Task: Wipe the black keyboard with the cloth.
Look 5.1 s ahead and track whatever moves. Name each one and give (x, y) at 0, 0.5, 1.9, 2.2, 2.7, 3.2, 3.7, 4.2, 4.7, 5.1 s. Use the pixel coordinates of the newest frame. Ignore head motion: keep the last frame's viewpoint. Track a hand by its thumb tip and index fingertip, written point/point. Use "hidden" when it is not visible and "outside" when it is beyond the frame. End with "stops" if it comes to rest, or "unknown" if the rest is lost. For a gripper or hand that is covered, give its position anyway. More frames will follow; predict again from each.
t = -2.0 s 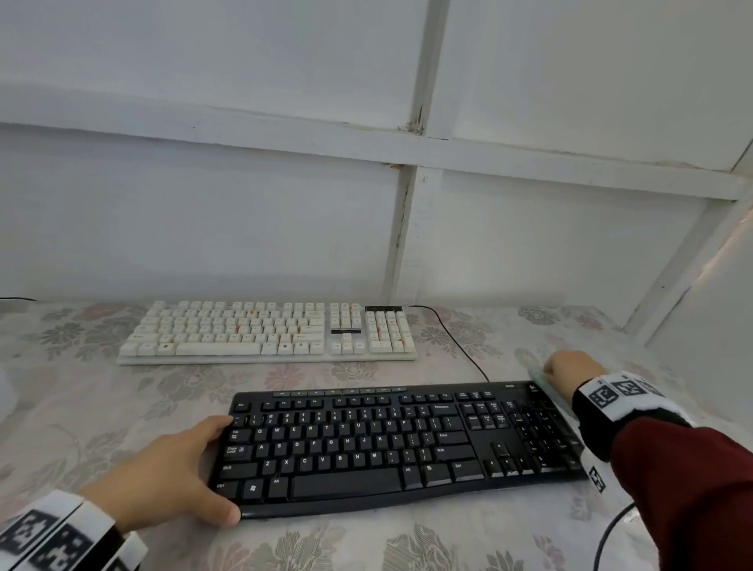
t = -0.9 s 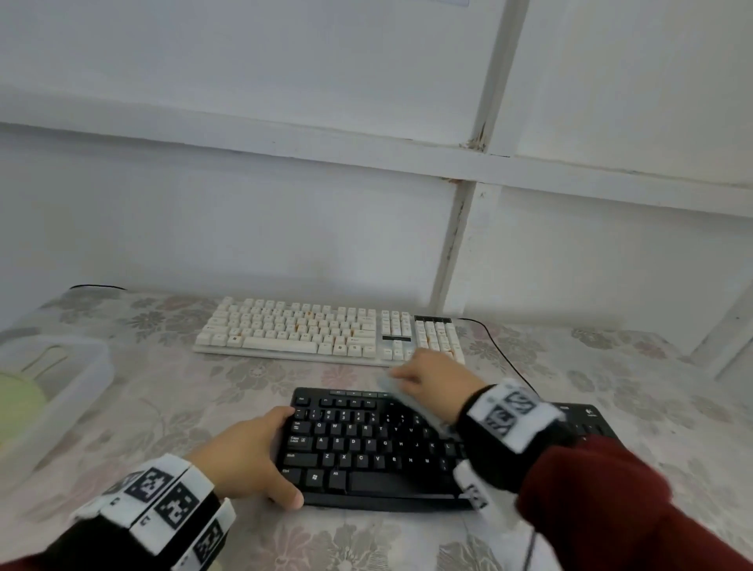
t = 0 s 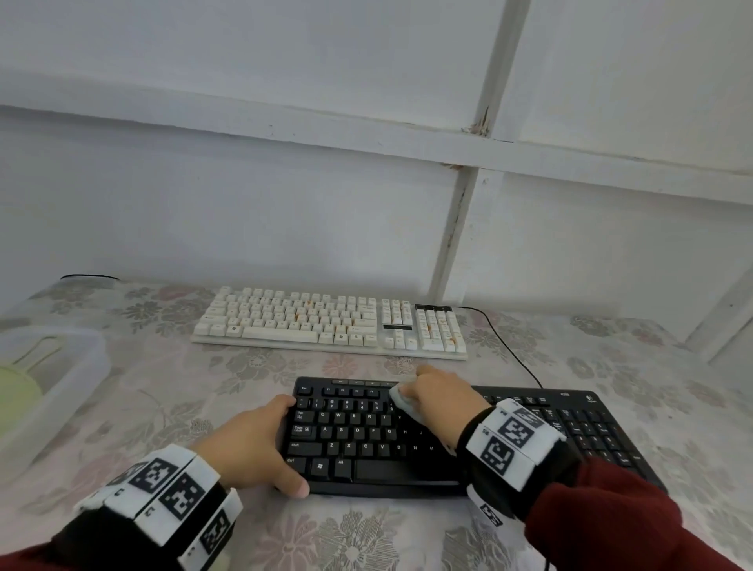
light grey cloth: (404, 401) (307, 392) (517, 414) (531, 408) (440, 402) (535, 403) (583, 409) (554, 410) (598, 404) (385, 391)
left hand: (311, 491)/(311, 403) (309, 488)/(310, 405) (310, 492)/(308, 398) (310, 490)/(309, 396) (309, 491)/(307, 397) (309, 498)/(307, 399) (307, 500)/(304, 398) (306, 501)/(307, 400) (313, 507)/(308, 399) (310, 493)/(305, 396)
right hand: (416, 399)/(423, 410) (313, 385)/(327, 403) (516, 401)/(510, 400) (535, 398)/(545, 409) (464, 402)/(461, 413) (529, 387)/(552, 407) (583, 404)/(585, 413) (549, 399)/(564, 419) (603, 398)/(611, 419) (395, 391)/(403, 404)

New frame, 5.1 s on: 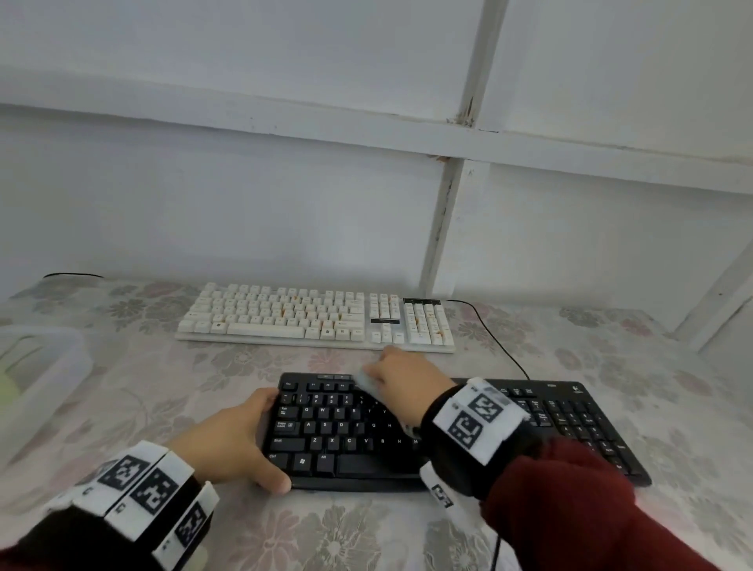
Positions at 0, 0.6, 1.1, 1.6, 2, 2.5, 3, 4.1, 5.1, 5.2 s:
light grey cloth: (368, 385) (318, 401) (296, 404) (347, 406) (387, 405) (465, 407) (397, 405) (512, 408) (528, 407) (536, 408)
left hand: (291, 487)/(288, 392) (290, 487)/(293, 391) (289, 488)/(291, 392) (289, 486)/(294, 390) (289, 486)/(292, 389) (292, 487)/(290, 388) (289, 486)/(289, 387) (291, 485)/(287, 387) (288, 511)/(291, 389) (290, 498)/(288, 387)
right hand: (379, 385)/(386, 397) (350, 407)/(334, 420) (322, 409)/(320, 422) (380, 410)/(360, 415) (403, 402)/(412, 414) (491, 415)/(472, 421) (443, 413)/(414, 421) (516, 408)/(523, 421) (548, 413)/(551, 417) (558, 405)/(561, 413)

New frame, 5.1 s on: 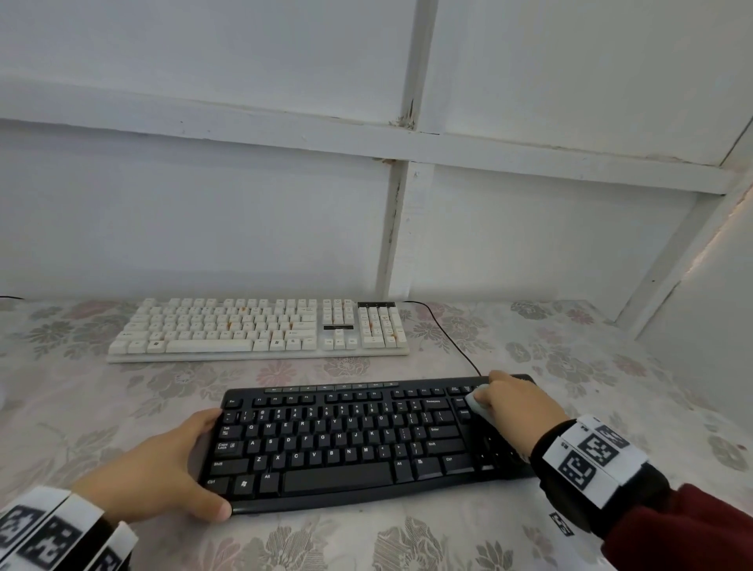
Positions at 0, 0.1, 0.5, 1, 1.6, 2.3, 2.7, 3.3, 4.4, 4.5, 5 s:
light grey cloth: (479, 404) (486, 404) (506, 401) (540, 394) (544, 395) (217, 437) (294, 429) (207, 418) (357, 425) (380, 425) (418, 415)
left hand: (224, 541)/(236, 407) (228, 526)/(233, 405) (220, 535)/(237, 407) (217, 538)/(236, 409) (231, 539)/(236, 409) (230, 513)/(232, 405) stops
right hand: (498, 408)/(499, 412) (507, 399)/(509, 407) (531, 409)/(529, 410) (536, 385)/(552, 400) (536, 383)/(557, 407) (234, 436)/(233, 429) (334, 427)/(316, 445) (226, 441)/(220, 429) (385, 432)/(371, 436) (399, 429)/(391, 435) (420, 409)/(431, 422)

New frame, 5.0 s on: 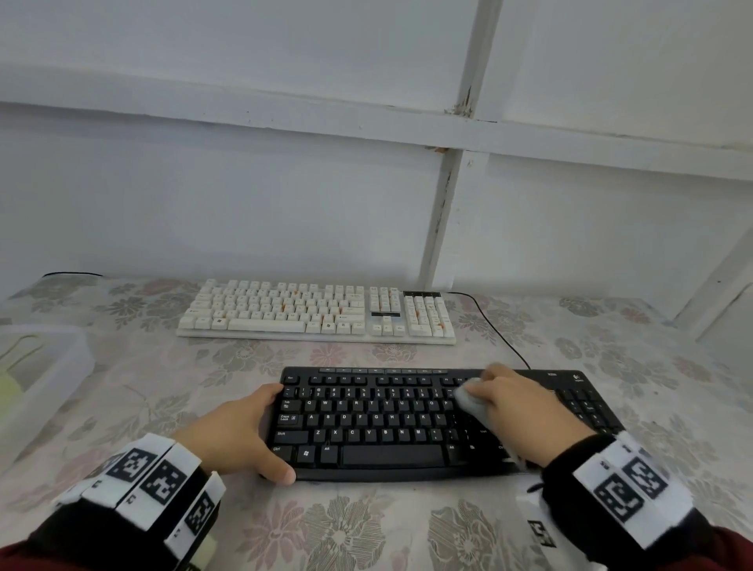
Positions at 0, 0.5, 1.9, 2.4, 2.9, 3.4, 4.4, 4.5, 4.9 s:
light grey cloth: (471, 403) (455, 412) (525, 421) (567, 416) (611, 407) (609, 408) (313, 431) (338, 432) (323, 422)
left hand: (295, 477)/(292, 383) (297, 478)/(293, 382) (297, 487)/(291, 383) (296, 493)/(290, 385) (293, 487)/(291, 383) (300, 486)/(291, 384) (295, 477)/(292, 383) stops
right hand: (473, 397)/(484, 411) (466, 417)/(469, 418) (524, 410)/(519, 409) (570, 404)/(591, 423) (604, 395)/(625, 424) (603, 398)/(630, 422) (330, 419)/(345, 432) (340, 415)/(361, 428) (316, 410)/(337, 417)

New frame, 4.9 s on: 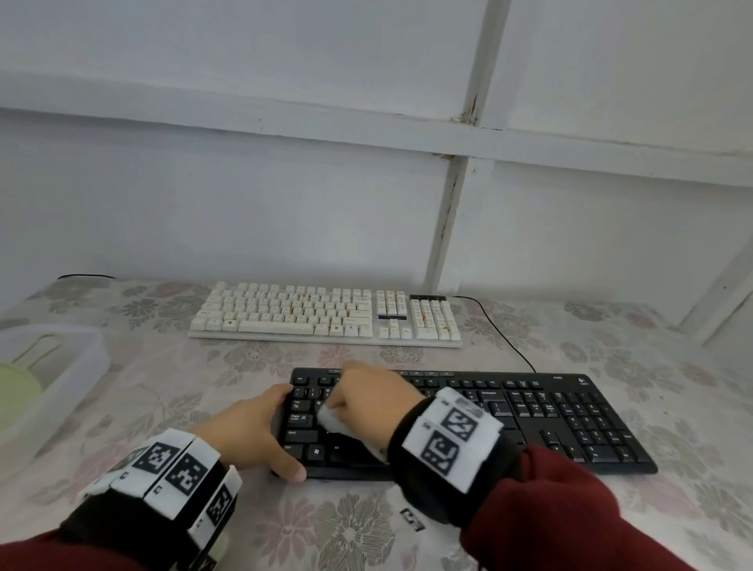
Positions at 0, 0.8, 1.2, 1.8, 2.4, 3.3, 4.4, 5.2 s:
light grey cloth: (333, 421) (386, 425) (461, 433) (383, 433) (542, 434) (590, 439) (583, 437) (389, 436)
left hand: (305, 478)/(300, 386) (305, 478)/(298, 383) (304, 477)/(300, 384) (306, 480)/(298, 382) (306, 481)/(300, 384) (305, 502)/(305, 387) (307, 494)/(301, 387) (306, 476)/(301, 386)
right hand: (325, 409)/(346, 417) (389, 407)/(411, 424) (460, 417)/(484, 435) (386, 417)/(400, 433) (532, 413)/(566, 429) (589, 416)/(598, 421) (579, 417)/(611, 435) (388, 413)/(391, 417)

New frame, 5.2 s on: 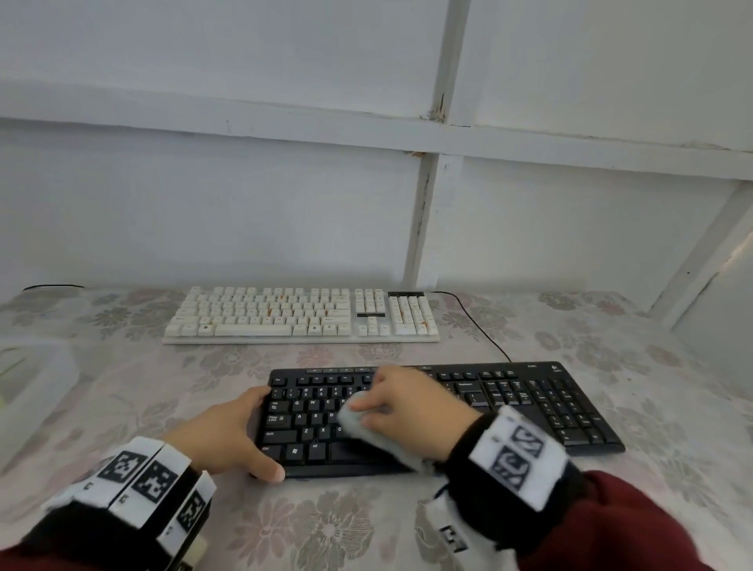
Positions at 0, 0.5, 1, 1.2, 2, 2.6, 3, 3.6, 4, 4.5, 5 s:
light grey cloth: (365, 431) (301, 445) (289, 436) (275, 448) (404, 437) (425, 428) (429, 439) (507, 436) (589, 433) (540, 430) (600, 434)
left hand: (284, 476)/(279, 388) (283, 477)/(279, 387) (283, 478)/(279, 389) (282, 476)/(281, 386) (282, 477)/(281, 388) (284, 477)/(280, 387) (283, 476)/(279, 386) (286, 482)/(276, 386) (284, 487)/(277, 388) (281, 497)/(279, 388) (284, 494)/(280, 386)
right hand: (363, 408)/(367, 413) (310, 428)/(329, 435) (287, 420)/(293, 429) (279, 431)/(292, 435) (399, 420)/(425, 432) (413, 403)/(438, 426) (421, 416)/(452, 435) (513, 417)/(528, 433) (580, 410)/(607, 424) (529, 405)/(534, 415) (586, 410)/(594, 423)

